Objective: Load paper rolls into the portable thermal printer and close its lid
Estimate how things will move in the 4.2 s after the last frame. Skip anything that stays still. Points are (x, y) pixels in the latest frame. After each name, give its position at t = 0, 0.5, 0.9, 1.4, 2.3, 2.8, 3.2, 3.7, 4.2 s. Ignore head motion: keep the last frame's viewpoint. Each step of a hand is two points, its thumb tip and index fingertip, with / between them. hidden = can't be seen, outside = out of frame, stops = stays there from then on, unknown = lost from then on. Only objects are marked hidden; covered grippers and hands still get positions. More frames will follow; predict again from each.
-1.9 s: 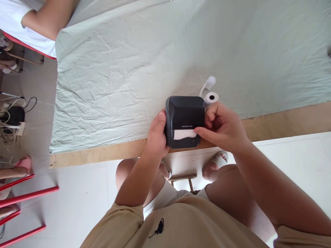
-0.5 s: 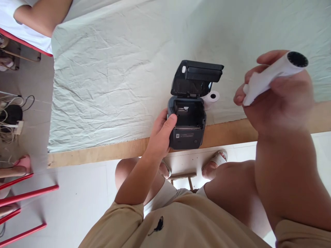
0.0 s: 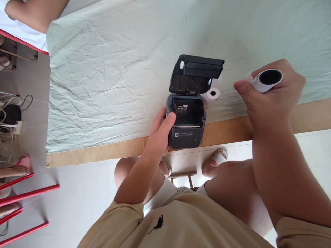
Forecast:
thin paper roll with wide black core: (265, 80) (238, 82) stops
white paper roll with narrow core: (212, 94) (212, 94) (212, 94) (210, 98) (211, 99) (197, 107) (184, 118) hidden hidden
left hand: (176, 107)/(180, 111) (176, 106)/(180, 110) (176, 106)/(180, 111) (176, 107)/(180, 111) (173, 109)/(178, 111) (177, 108)/(179, 109) (181, 115)/(178, 105) (191, 129)/(176, 101) (182, 114)/(180, 107)
right hand: (227, 80)/(244, 85) (221, 94)/(235, 69) (211, 103)/(213, 88) (206, 109)/(203, 91) (206, 110)/(199, 89) (200, 109)/(200, 106) (188, 124)/(192, 132) (211, 112)/(210, 83) (189, 123)/(189, 96)

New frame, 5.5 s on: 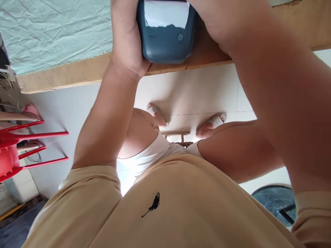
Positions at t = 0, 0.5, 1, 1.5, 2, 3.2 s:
dark portable thermal printer: hidden outside (166, 0) outside outside outside

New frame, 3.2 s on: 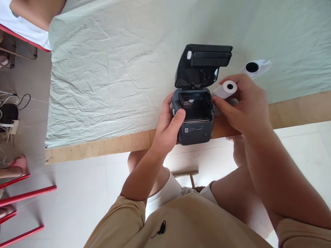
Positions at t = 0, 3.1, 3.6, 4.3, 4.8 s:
thin paper roll with wide black core: (250, 70) (198, 115) hidden hidden (200, 111)
white paper roll with narrow core: (226, 90) (218, 90) stops
left hand: (182, 106)/(181, 93) (203, 127)/(185, 91) (193, 116)/(187, 97) (158, 100)/(187, 108) (186, 112)/(192, 107)

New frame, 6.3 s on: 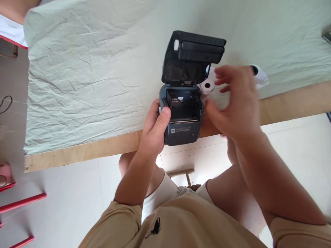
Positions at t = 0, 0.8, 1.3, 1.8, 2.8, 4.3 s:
white paper roll with narrow core: (206, 87) (215, 90) (226, 84) (195, 110) hidden (185, 108)
left hand: (165, 102)/(176, 103) (165, 103)/(175, 105) (167, 104)/(175, 103) (172, 109)/(177, 101) (179, 134)/(170, 93) (165, 104)/(176, 107)
right hand: (212, 102)/(212, 75) (208, 103)/(208, 75) (214, 100)/(230, 69) (198, 104)/(189, 109) (192, 115)/(190, 85) unknown

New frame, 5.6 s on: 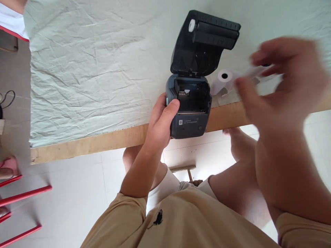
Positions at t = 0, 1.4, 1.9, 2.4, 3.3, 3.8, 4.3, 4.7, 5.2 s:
thin paper roll with wide black core: hidden (195, 107) hidden hidden (193, 99) (204, 110) (242, 85) (275, 64) (275, 64)
white paper roll with narrow core: (222, 80) (222, 80) (222, 80) (222, 80) (222, 80) (222, 80) (222, 80) (222, 80) (260, 67)
left hand: (172, 91)/(182, 98) (190, 118)/(177, 82) (186, 117)/(178, 86) (167, 89)/(183, 89) (175, 94)/(186, 94) (181, 97)/(185, 91) (178, 94)/(183, 90) stops
right hand: (234, 82)/(245, 47) (192, 116)/(192, 110) (202, 103)/(237, 115) (193, 110)/(226, 117) (212, 85)/(228, 101) (190, 102)/(193, 89) unknown

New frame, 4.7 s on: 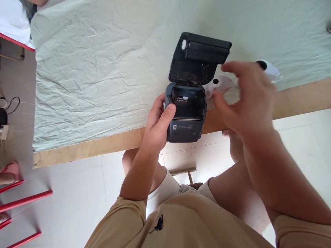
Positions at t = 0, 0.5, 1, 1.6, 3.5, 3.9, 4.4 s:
white paper roll with narrow core: (214, 85) (243, 74) (194, 100) (187, 113) (187, 102) (192, 110) (223, 86)
left hand: (171, 100)/(178, 95) (171, 101)/(178, 94) (172, 104)/(179, 92) (188, 121)/(180, 96) (163, 101)/(182, 100) (175, 105)/(187, 104) (162, 97)/(178, 102)
right hand: (220, 91)/(215, 71) (219, 93)/(247, 56) (200, 100)/(188, 96) (195, 114)/(198, 120) (200, 111)/(196, 93) (195, 115)/(188, 109) (205, 94)/(213, 87)

